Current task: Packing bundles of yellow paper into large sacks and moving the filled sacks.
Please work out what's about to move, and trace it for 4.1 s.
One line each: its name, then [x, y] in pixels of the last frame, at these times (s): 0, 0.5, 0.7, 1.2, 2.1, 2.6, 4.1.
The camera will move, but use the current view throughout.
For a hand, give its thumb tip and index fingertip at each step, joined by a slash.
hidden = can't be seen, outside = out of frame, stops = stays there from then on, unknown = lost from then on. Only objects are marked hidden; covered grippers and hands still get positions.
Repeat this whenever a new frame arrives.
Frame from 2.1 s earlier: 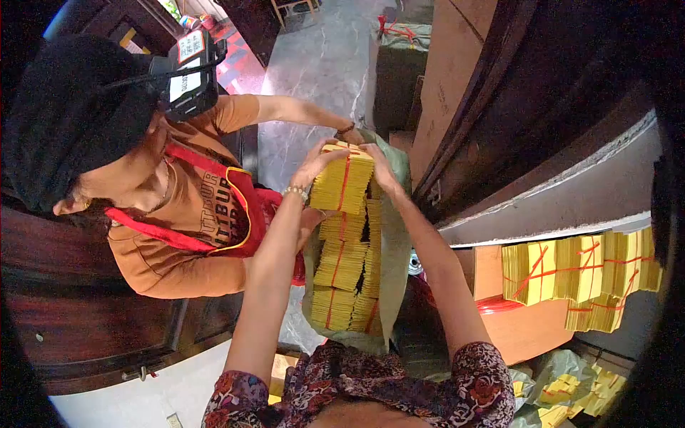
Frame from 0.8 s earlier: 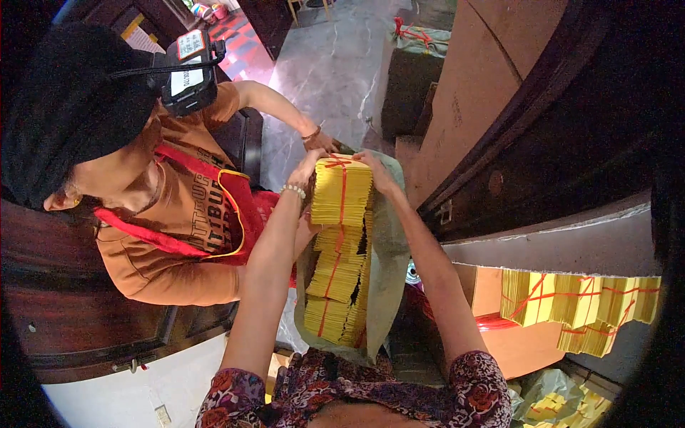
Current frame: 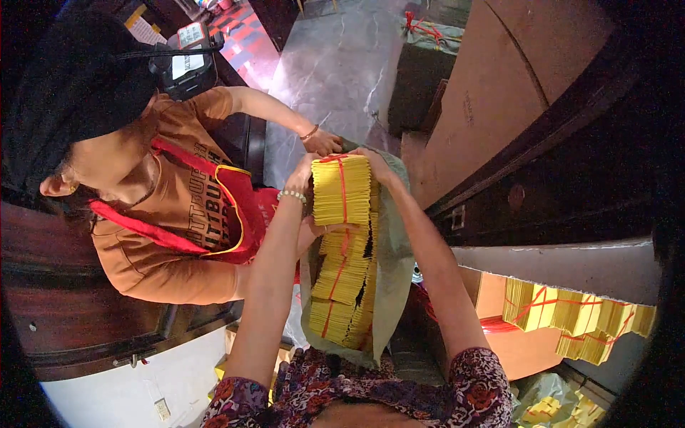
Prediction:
yellow paper bundle tied with red string: [341, 190] [339, 190] [343, 188] [333, 183] [349, 177] [344, 180] [358, 188]
left hand: [325, 155]/[332, 161] [316, 158]/[325, 163] [335, 164]/[340, 161] [303, 150]/[318, 154] [341, 146]/[329, 155] [336, 151]/[325, 165] [305, 275]/[305, 273]
right hand: [352, 157]/[348, 156] [346, 151]/[339, 158] [359, 153]/[355, 162] [350, 150]/[347, 157] [355, 148]/[359, 155] [344, 149]/[355, 153] [335, 251]/[331, 241]

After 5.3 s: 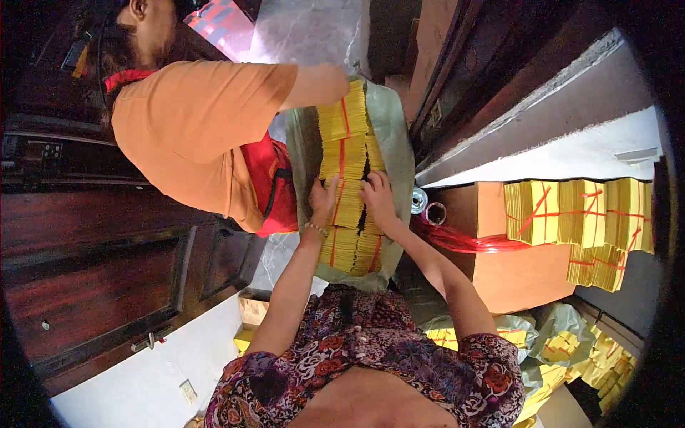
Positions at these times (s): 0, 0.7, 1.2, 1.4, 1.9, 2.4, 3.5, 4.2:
left hand: [336, 177]/[324, 171] [332, 138]/[329, 134] [305, 144]/[310, 137] [301, 195]/[309, 187] [317, 142]/[332, 135] [316, 94]/[340, 85] [334, 171]/[322, 169] [322, 175]/[312, 168]
right hand: [363, 192]/[363, 182] [360, 132]/[369, 106] [349, 124]/[364, 96] [375, 130]/[385, 112] [370, 133]/[378, 116] [341, 131]/[343, 106] [373, 152]/[374, 129] [368, 135]/[379, 109]

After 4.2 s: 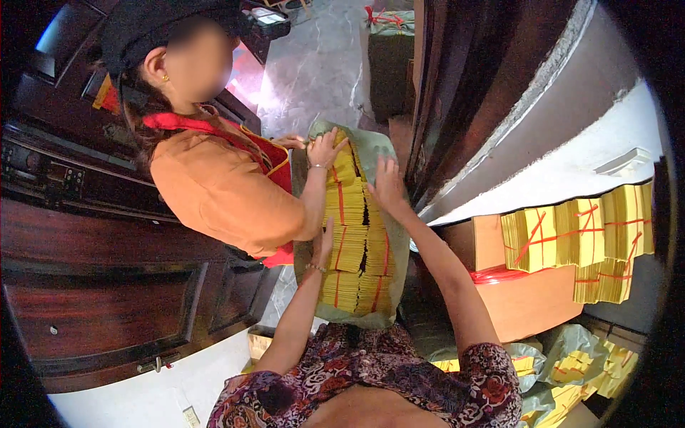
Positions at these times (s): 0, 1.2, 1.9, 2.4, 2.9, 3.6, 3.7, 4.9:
green woven sack of yellow paper: [353, 225] [358, 224] [357, 224] [360, 229] [373, 227] [369, 244] [370, 242] [353, 241]
left hand: [330, 220]/[321, 213] [339, 219]/[327, 210] [338, 219]/[330, 210] [319, 278]/[301, 264] [319, 288]/[320, 281] [351, 331]/[351, 314] [357, 332]/[360, 315] [328, 326]/[329, 322]
right hand: [370, 182]/[380, 157] [360, 130]/[362, 127] [370, 146]/[373, 133] [393, 303]/[409, 287] [418, 294]/[418, 302] [376, 329]/[384, 317] [372, 330]/[378, 319] [380, 330]/[381, 327]

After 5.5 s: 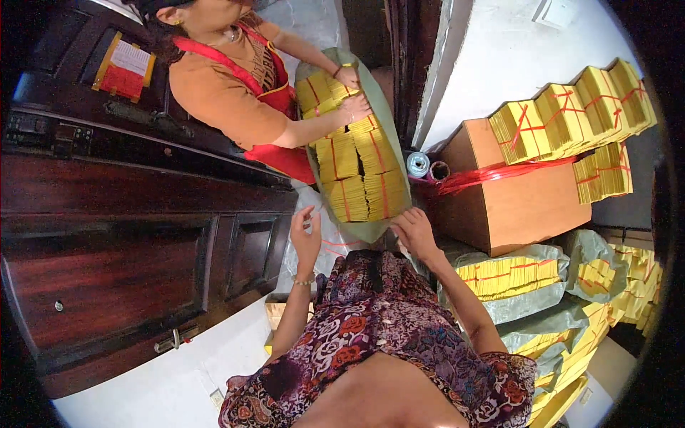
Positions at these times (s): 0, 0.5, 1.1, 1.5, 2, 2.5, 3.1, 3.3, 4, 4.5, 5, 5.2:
green woven sack of yellow paper: [351, 152] [358, 143] [360, 147] [372, 151] [414, 164] [389, 152] [386, 153] [404, 154] [424, 166] [402, 144] [385, 133] [382, 133]
left hand: [317, 216]/[313, 209] [349, 222]/[335, 205] [356, 235]/[357, 229] [356, 237]/[358, 233] [357, 232]/[358, 229] [363, 233]/[363, 231] [369, 234]/[369, 231] [367, 234]/[367, 231] [365, 231]/[365, 229] [368, 233]/[368, 230] stops
right hand: [393, 227]/[396, 223] [397, 225]/[400, 222] [396, 228]/[398, 223] [396, 230]/[399, 225] [390, 226]/[395, 219] [391, 229]/[402, 206] [407, 225]/[405, 216] [408, 228]/[408, 220] [415, 243]/[417, 234] [403, 234]/[408, 212] [404, 223]/[407, 210] [413, 224]/[416, 207]

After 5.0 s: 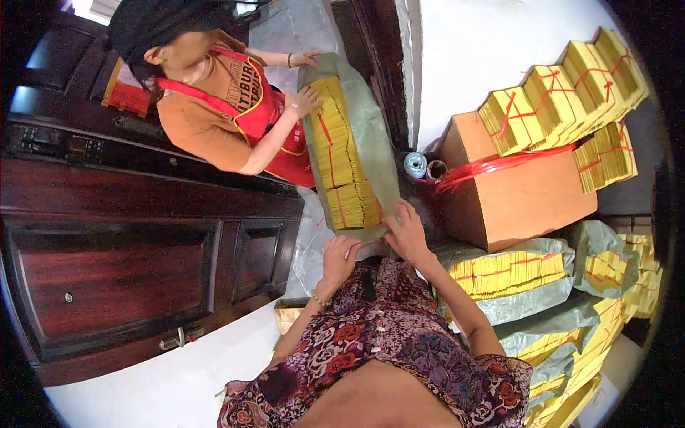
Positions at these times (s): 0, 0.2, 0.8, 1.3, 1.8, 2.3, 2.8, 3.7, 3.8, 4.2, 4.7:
green woven sack of yellow paper: [348, 152] [351, 151] [342, 143] [353, 132] [242, 29] stops
green woven sack of yellow paper: [507, 278] [507, 278] [507, 278] [507, 278] [507, 278] [507, 278] [516, 288] [519, 276] [520, 276] [506, 288] [463, 283]
left hand: [358, 246]/[358, 243] [358, 245]/[358, 242] [363, 240]/[362, 237] [366, 265]/[369, 261] [389, 263]/[393, 261] [420, 280]/[421, 283] [469, 286]/[471, 268] [438, 295]/[435, 294] [431, 296]/[430, 291] [422, 287]/[419, 286] [369, 273]/[364, 274]
right hand: [389, 233]/[390, 221] [399, 233]/[401, 217] [380, 234]/[374, 225] [407, 208]/[407, 205] [421, 248]/[420, 243] [446, 306]/[457, 303] [434, 323]/[437, 322] [443, 301]/[446, 305] [444, 299]/[444, 303] [417, 291]/[421, 292] [351, 280]/[356, 275]

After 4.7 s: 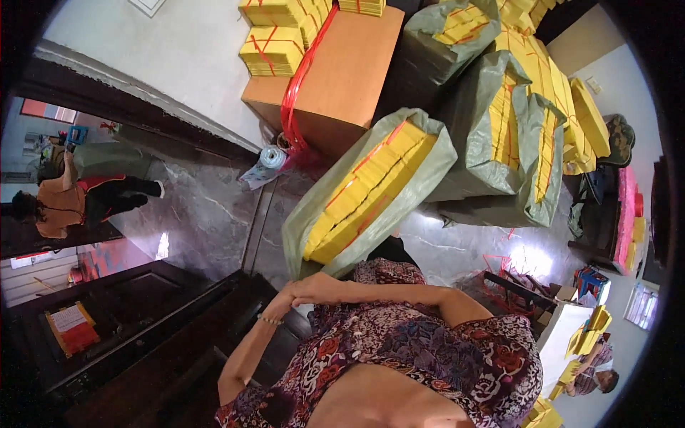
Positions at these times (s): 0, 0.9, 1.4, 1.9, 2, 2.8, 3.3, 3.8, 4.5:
green woven sack of yellow paper: [369, 195] [382, 190] [357, 210] [351, 215] [352, 219] [315, 273] [253, 273] [197, 262] [156, 235]
left hand: [313, 278]/[313, 283] [286, 319]/[293, 316] [274, 282]/[270, 272] [266, 301]/[284, 292] [267, 301]/[285, 297] [245, 335]/[256, 339] [189, 327]/[199, 331] [153, 300]/[158, 305] [114, 258]/[119, 265]
right hand: [299, 301]/[299, 292] [465, 141]/[462, 139] [443, 133]/[431, 127] [444, 116]/[441, 132] [443, 120]/[445, 138] [415, 155]/[425, 175] [362, 167]/[368, 186] [294, 179]/[296, 201] [252, 189]/[248, 206]

